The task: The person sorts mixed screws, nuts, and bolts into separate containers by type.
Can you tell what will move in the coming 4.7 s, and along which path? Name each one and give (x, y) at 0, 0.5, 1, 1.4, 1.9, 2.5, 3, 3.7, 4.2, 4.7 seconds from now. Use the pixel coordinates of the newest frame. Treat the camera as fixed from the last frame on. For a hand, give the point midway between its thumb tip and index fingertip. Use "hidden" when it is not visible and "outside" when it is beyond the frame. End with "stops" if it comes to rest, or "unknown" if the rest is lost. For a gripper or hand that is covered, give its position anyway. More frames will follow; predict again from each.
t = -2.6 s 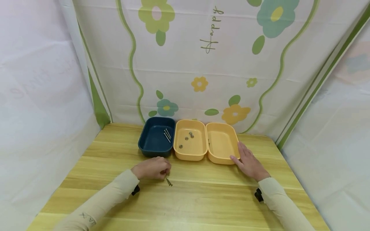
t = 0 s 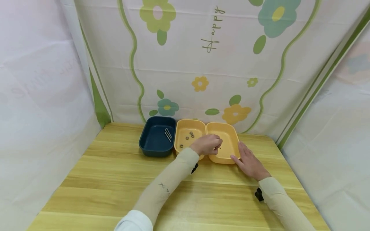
small dark screw: (169, 182) (169, 182) (169, 182) (169, 182) (169, 182) (169, 182) (170, 182) (170, 181) (171, 170) (180, 160)
left hand: (217, 150) (218, 143) (204, 146) (193, 156) (181, 167) (166, 183) (166, 184) (169, 181) (168, 172) (172, 158)

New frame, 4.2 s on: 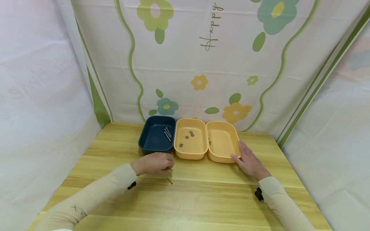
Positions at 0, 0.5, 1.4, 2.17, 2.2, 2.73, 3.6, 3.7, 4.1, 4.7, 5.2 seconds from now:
small dark screw: (171, 169) (180, 159) (197, 139) (218, 142) (219, 143) (219, 147) (219, 153) stops
left hand: (168, 172) (171, 158) (195, 141) (217, 145) (218, 145) (221, 145) (201, 149) (198, 152) (185, 165) (170, 180) (168, 184)

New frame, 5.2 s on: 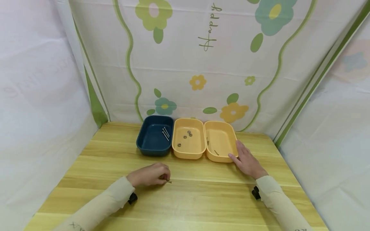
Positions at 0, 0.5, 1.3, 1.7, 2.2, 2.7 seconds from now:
small dark screw: (168, 181) (172, 180) (182, 164) (191, 154) (202, 145) (214, 135)
left hand: (166, 184) (168, 183) (178, 166) (187, 157) (199, 146) (211, 137)

